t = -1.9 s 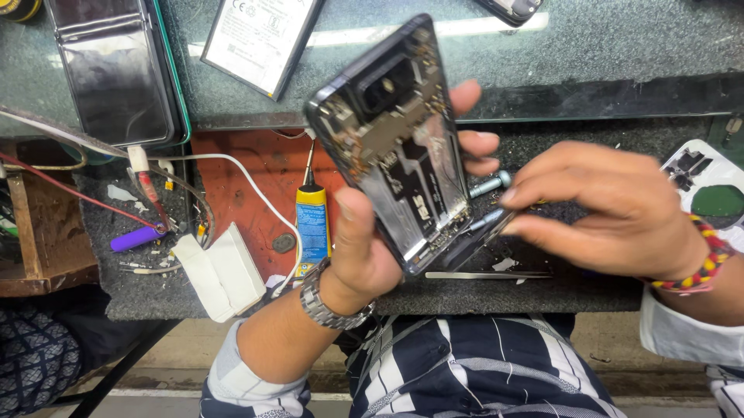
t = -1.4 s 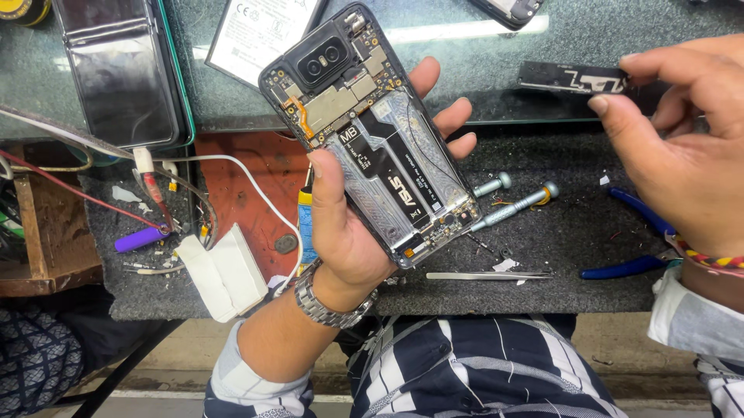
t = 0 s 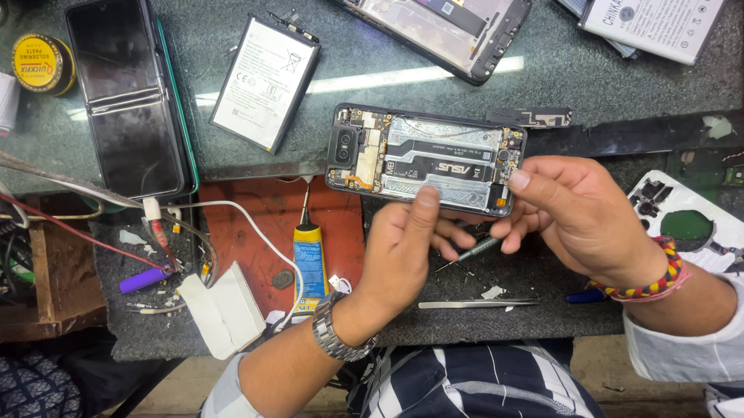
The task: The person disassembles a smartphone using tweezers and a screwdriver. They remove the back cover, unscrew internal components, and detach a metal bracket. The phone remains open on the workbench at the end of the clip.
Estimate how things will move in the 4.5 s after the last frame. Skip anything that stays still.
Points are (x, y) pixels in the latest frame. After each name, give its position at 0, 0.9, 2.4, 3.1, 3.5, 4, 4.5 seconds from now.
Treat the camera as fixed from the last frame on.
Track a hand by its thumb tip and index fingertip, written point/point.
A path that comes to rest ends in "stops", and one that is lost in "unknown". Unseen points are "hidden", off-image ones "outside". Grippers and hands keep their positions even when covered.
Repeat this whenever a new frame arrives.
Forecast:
opened ASUS smartphone: (425, 161) (426, 141) (419, 143) (426, 143) (399, 147) (380, 147) (431, 149)
small black bracket plate: (535, 117) (535, 117) (535, 117) (535, 117) (535, 117) (510, 121) (533, 117)
left hand: (428, 191)/(474, 210) (455, 205)/(480, 212) (401, 173)/(445, 206) (412, 177)/(454, 197) (379, 175)/(425, 192) (365, 178)/(412, 190) (427, 191)/(466, 206)
right hand: (523, 176)/(497, 191) (533, 179)/(516, 199) (487, 244)/(481, 221) (484, 244)/(480, 223) (494, 237)/(497, 222) (535, 141)/(548, 125) (562, 144)/(581, 144)

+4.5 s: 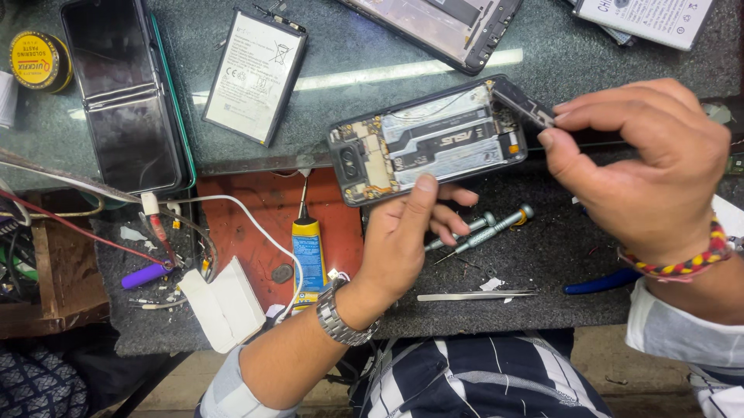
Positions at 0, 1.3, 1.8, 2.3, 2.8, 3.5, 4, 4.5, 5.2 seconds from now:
opened ASUS smartphone: (427, 140) (426, 169) (460, 154) (455, 153) (457, 151) (436, 140) (445, 141) (453, 138) (409, 141)
small black bracket plate: (525, 104) (487, 243) (457, 252) (459, 249) (455, 247) (458, 239) (456, 244) (461, 235) (450, 236)
left hand: (423, 182)/(462, 197) (414, 197)/(410, 134) (434, 225)/(453, 143) (432, 229)/(448, 137) (444, 253)/(431, 127) (428, 248)/(407, 129) (430, 254)/(404, 135) (452, 246)/(404, 136) (459, 227)/(479, 171)
right hand: (557, 133)/(576, 132) (533, 253)/(542, 233) (505, 263)/(510, 245) (508, 252)/(508, 236) (501, 258)/(499, 238) (510, 206)/(498, 195) (513, 231)/(484, 231) (510, 229)/(492, 230) (497, 239)/(489, 220)

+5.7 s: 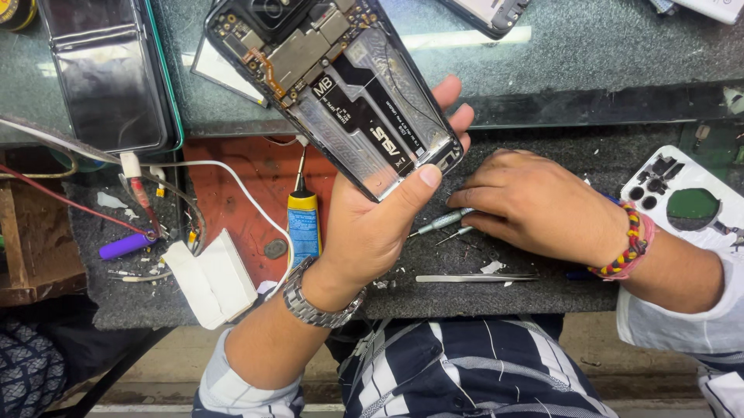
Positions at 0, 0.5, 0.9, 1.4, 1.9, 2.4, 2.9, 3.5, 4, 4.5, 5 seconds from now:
opened ASUS smartphone: (339, 91) (337, 90) (340, 98) (347, 105) (387, 126) (383, 125) (377, 122) (378, 123) (372, 120) (383, 117) (311, 118)
small black bracket plate: (427, 170) (422, 169) (419, 167) (422, 171) (429, 180) (432, 179) (431, 180) (430, 179) (429, 178) (432, 180) (407, 194)
silver-blue precision screwdriver: (451, 217) (476, 222) (542, 157) (534, 156) (529, 169) (545, 168) (547, 170) (545, 168) (540, 169) (542, 165) (517, 209)
left hand: (434, 168)/(429, 101) (433, 169)/(427, 105) (430, 169)/(426, 108) (434, 172)/(433, 116) (444, 182)/(440, 124) (442, 183)/(443, 131) (444, 183)/(441, 128) (443, 182)/(440, 127) (441, 180)/(439, 124) (444, 183)/(444, 128) (351, 199)/(399, 126)
right hand: (469, 226)/(454, 201) (494, 231)/(490, 215) (548, 156)/(556, 142) (541, 151)/(553, 138) (520, 185)/(543, 164) (529, 177)/(554, 151) (525, 185)/(559, 152) (527, 183)/(566, 140) (520, 184)/(554, 152) (525, 174)/(553, 155) (510, 231)/(539, 212)

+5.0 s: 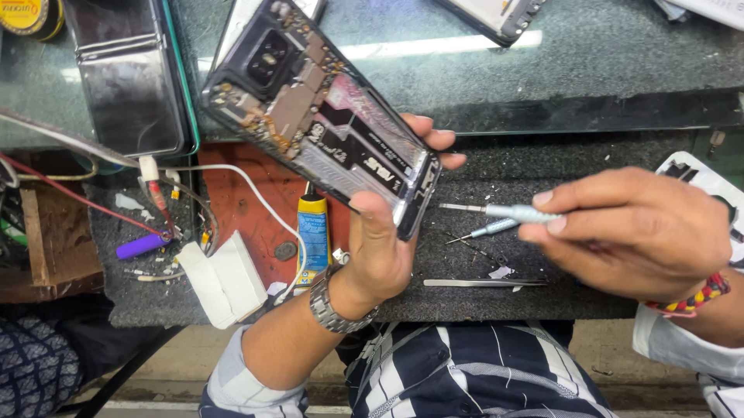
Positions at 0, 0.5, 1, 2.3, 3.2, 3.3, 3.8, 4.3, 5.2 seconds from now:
opened ASUS smartphone: (325, 122) (342, 122) (361, 120) (372, 124) (366, 122) (368, 122) (402, 129) (408, 125) (441, 108)
small black bracket plate: (420, 197) (426, 200) (431, 199) (437, 199) (435, 199) (439, 199) (469, 216) (482, 183) (526, 135)
silver-blue precision screwdriver: (530, 214) (523, 218) (516, 213) (528, 212) (515, 210) (515, 210) (582, 236) (546, 193) (549, 198)
left hand: (364, 203)/(411, 130) (371, 217)/(410, 127) (398, 219)/(419, 131) (408, 228)/(419, 134) (404, 223)/(421, 132) (404, 222)/(427, 130) (404, 172)/(438, 168) (421, 163)/(464, 178) (467, 204)/(441, 194)
right hand: (523, 235)/(553, 217) (514, 236)/(545, 220) (514, 238)/(534, 224) (515, 235)/(536, 193) (515, 230)/(521, 202) (523, 230)/(525, 203) (614, 249)/(598, 232) (543, 216)/(525, 192) (550, 223)/(533, 197)

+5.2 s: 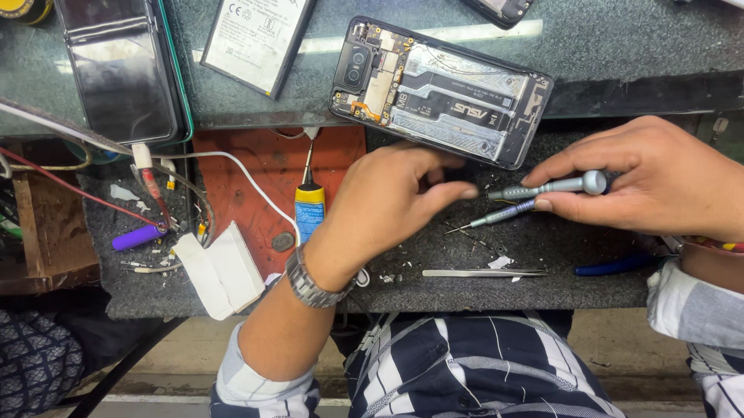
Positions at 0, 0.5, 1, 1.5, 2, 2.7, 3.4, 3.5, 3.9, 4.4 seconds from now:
silver-blue precision screwdriver: (549, 187) (544, 184) (548, 178) (547, 174) (652, 201) (653, 207) (639, 204) (638, 205) (640, 200) (628, 216)
left hand: (466, 192)/(440, 183) (450, 197)/(449, 197) (439, 186)/(445, 179) (459, 197)/(452, 184) (500, 219)/(500, 206) (487, 206)/(476, 197) (482, 202)/(490, 191) (488, 197)/(499, 181) (493, 194)/(516, 142) (497, 184)/(494, 138)
right hand: (549, 212)/(532, 186) (541, 205)/(527, 182) (545, 201)/(531, 175) (548, 196)/(534, 171) (688, 213)/(659, 190) (692, 218)/(659, 197) (637, 226)/(644, 195) (636, 225)/(647, 196) (634, 226)/(647, 201) (585, 241)/(622, 201)

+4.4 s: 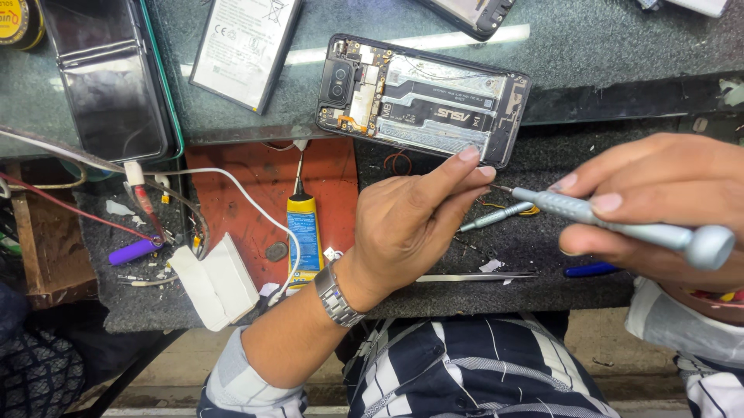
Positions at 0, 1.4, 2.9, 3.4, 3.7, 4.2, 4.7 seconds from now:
opened ASUS smartphone: (423, 101) (418, 73) stops
small black bracket plate: (508, 120) (505, 84) stops
silver-blue precision screwdriver: (607, 218) hidden (523, 218) stops
left hand: (481, 190)/(472, 147) (427, 132)/(412, 109) (414, 135)/(412, 118) (411, 136)/(413, 118) (410, 139)/(410, 124) (433, 153)/(435, 138) (430, 148)/(432, 132)
right hand: (567, 244)/(599, 204) (525, 151)/(530, 131) (445, 245)/(447, 149) (487, 170)/(506, 146) (452, 135)/(460, 127) (444, 155)/(456, 151) (505, 139)/(521, 129)

